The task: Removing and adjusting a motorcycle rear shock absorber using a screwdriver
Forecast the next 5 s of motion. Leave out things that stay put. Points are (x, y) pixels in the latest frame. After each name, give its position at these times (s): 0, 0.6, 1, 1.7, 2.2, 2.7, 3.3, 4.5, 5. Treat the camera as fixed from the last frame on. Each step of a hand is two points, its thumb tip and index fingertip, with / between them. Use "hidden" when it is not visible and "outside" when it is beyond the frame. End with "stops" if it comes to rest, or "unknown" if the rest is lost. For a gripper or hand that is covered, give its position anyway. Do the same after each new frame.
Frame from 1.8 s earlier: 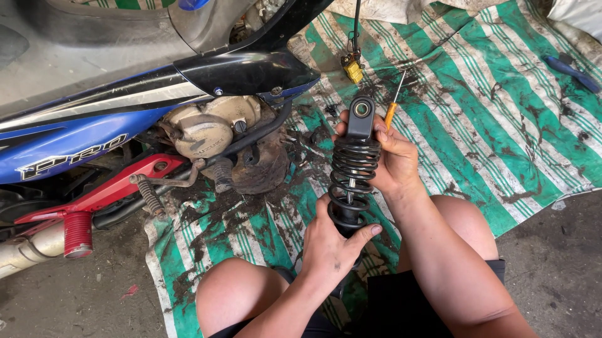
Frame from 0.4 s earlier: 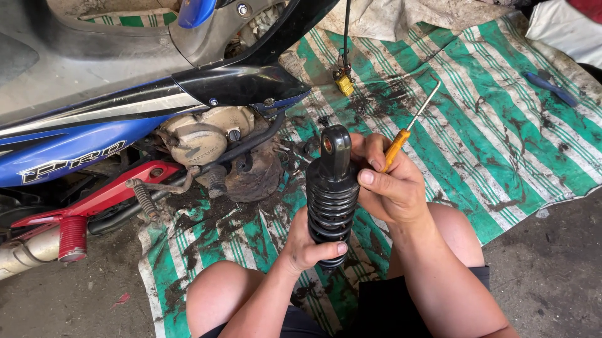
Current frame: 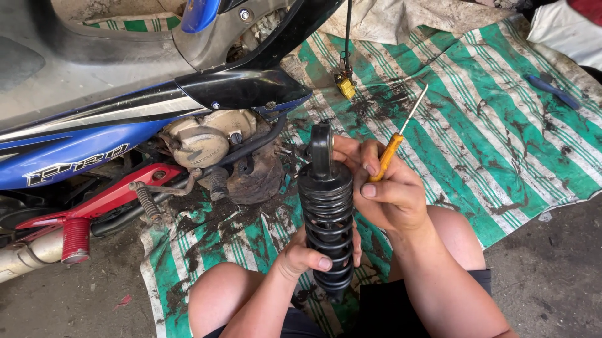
black coil-spring shock absorber: (328, 216) (330, 217) (338, 211) (341, 204) (339, 204) (339, 204) (341, 206) (306, 177) (310, 181)
yellow-handled screwdriver pick: (401, 134) (402, 132) (403, 125) (397, 111) (396, 113) (395, 115) (395, 116) (364, 161) (356, 166)
left hand: (326, 268)/(354, 233) (320, 264)/(358, 230) (337, 253)/(356, 223) (352, 246)/(353, 219) (351, 248)/(352, 219) (347, 251)/(351, 219) (350, 256)/(354, 222) (335, 209)/(305, 191) (337, 212)/(313, 197)
right hand: (365, 198)/(380, 177) (355, 183)/(375, 174) (357, 178)/(377, 161) (369, 154)/(376, 149) (364, 164)/(375, 151) (380, 165)/(376, 153) (372, 159)/(375, 154) (381, 176)/(374, 160) (372, 177)/(365, 175)

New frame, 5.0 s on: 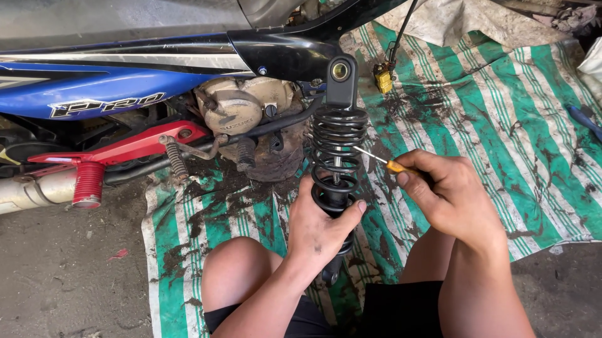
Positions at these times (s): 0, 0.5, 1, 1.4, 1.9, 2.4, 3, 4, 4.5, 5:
black coil-spring shock absorber: (336, 171) (341, 169) (340, 165) (338, 154) (344, 155) (349, 156) (350, 157) (344, 150) (346, 149) (344, 177)
yellow-handled screwdriver pick: (389, 164) (390, 163) (391, 155) (387, 152) (397, 158) (396, 158) (402, 161) (393, 154) (390, 152) (401, 158)
left hand: (359, 207)/(335, 187) (359, 207)/(328, 183) (358, 200)/(328, 178) (361, 194)/(323, 169) (351, 187)/(307, 160) (347, 186)/(311, 157) (349, 187)/(319, 155) (343, 181)/(324, 159) (347, 184)/(323, 160) (350, 209)/(351, 178)
right hand: (404, 178)/(396, 175) (400, 170)/(393, 175) (396, 166)/(395, 151) (391, 161)/(393, 148) (401, 168)/(397, 151) (399, 163)/(388, 172) (409, 161)/(399, 188) (395, 156)/(391, 180) (395, 156)/(392, 175) (409, 158)/(407, 189)

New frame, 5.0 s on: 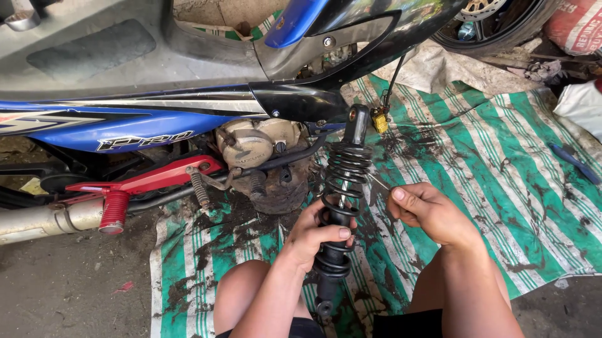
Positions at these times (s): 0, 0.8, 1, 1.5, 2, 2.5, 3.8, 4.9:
black coil-spring shock absorber: (340, 207) (336, 213) (338, 214) (338, 214) (339, 212) (345, 210) (350, 198) (353, 191)
yellow-handled screwdriver pick: (389, 190) (378, 191) (378, 191) (376, 191) (375, 189) (376, 186) (384, 188) (384, 185)
left hand: (346, 234)/(346, 208) (321, 227)/(351, 206) (318, 234)/(354, 215) (317, 234)/(355, 217) (326, 230)/(355, 214) (337, 231)/(362, 213) (356, 230)/(330, 212) (360, 223)/(334, 212)
right hand: (397, 189)/(397, 217) (385, 192)/(388, 218) (384, 191)/(388, 219) (383, 192)/(386, 220) (382, 191)/(385, 216) (382, 192)/(379, 212) (390, 192)/(396, 216) (390, 187)/(392, 212)

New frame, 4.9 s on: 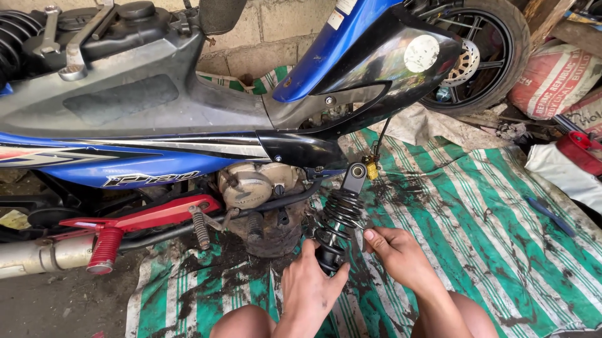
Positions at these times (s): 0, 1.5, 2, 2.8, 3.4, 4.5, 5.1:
black coil-spring shock absorber: (336, 235) (335, 247) (326, 250) (323, 253) (329, 244) (347, 247) (300, 247)
yellow-handled screwdriver pick: (364, 229) (391, 218) (380, 229) (377, 232) (391, 221) (394, 210) (370, 231)
left hand: (342, 267)/(318, 255) (341, 286)/(345, 249) (324, 289)/(342, 249) (304, 279)/(339, 257) (341, 273)/(337, 247) (347, 281)/(321, 267) (300, 251)/(300, 217)
right hand: (369, 232)/(371, 255) (366, 260)/(379, 240) (355, 270)/(371, 252) (349, 272)/(367, 258) (362, 254)/(377, 244) (369, 245)/(363, 214) (334, 292)/(354, 243)

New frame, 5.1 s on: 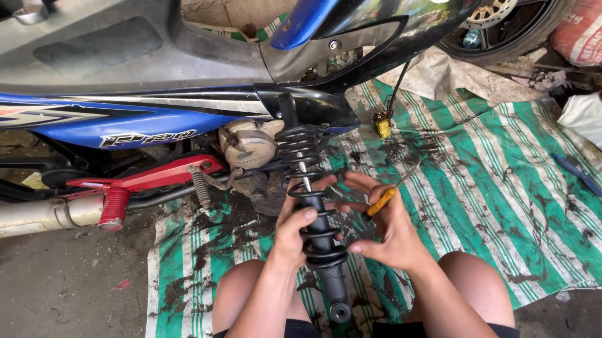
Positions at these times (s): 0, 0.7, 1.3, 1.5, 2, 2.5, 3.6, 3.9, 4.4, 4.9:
black coil-spring shock absorber: (313, 207) (337, 209) (339, 218) (335, 218) (342, 220) (340, 224) (362, 227) (337, 240) (289, 210) (286, 203)
yellow-handled screwdriver pick: (391, 192) (392, 199) (398, 215) (399, 227) (414, 205) (397, 206) (379, 181) (347, 190) (364, 196) (389, 183)
left hand: (313, 212)/(314, 175) (326, 219)/(310, 165) (339, 290)/(329, 187) (336, 270)/(324, 199) (334, 293)/(332, 188) (331, 276)/(333, 210) (298, 184)/(301, 165) (289, 179)/(299, 167) (242, 171)/(239, 172) (217, 170)/(230, 180)
right hand: (348, 255)/(372, 205) (333, 233)/(367, 204) (336, 251)/(369, 219) (335, 253)/(373, 232) (347, 239)/(385, 217) (346, 245)/(370, 221) (382, 209)/(376, 192) (346, 215)/(348, 205) (363, 230)/(374, 216) (378, 222)/(390, 205)

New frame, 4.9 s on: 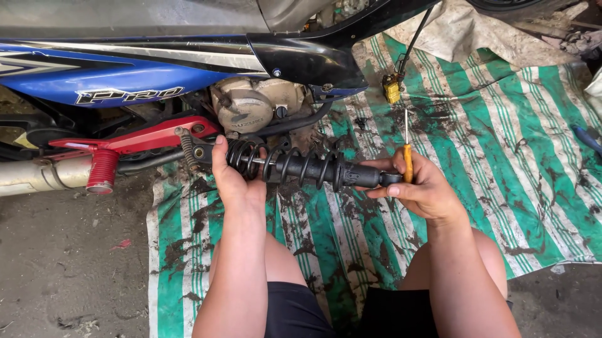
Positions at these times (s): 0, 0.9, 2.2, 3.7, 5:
black coil-spring shock absorber: (292, 167) (293, 158) (284, 156) (321, 208) (313, 197)
yellow-handled screwdriver pick: (407, 148) (412, 144) (393, 148) (371, 197) (366, 198)
left hand: (216, 130)/(231, 142) (243, 166)/(239, 114) (219, 145)/(240, 125) (289, 155)/(327, 150) (302, 158)/(310, 149)
right hand: (392, 191)/(407, 173) (413, 169)/(411, 162) (402, 175)/(397, 166) (388, 202)/(377, 192) (382, 203)/(372, 194)

